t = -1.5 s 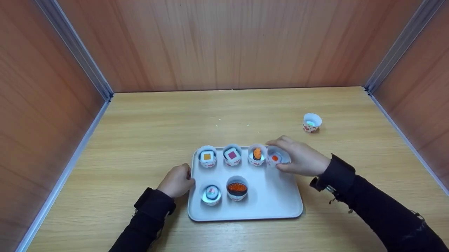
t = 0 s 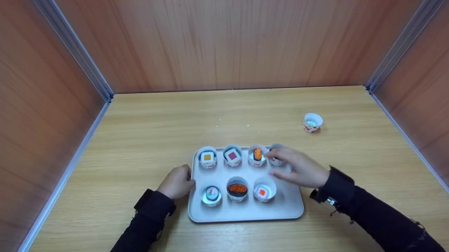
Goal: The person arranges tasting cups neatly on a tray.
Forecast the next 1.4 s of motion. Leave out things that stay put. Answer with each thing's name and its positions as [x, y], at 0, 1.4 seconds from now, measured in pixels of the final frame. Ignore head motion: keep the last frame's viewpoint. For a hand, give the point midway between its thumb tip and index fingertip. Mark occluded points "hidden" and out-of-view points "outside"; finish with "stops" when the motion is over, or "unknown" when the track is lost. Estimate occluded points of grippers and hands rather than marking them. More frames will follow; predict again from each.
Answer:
right hand: [263, 166] [305, 122]

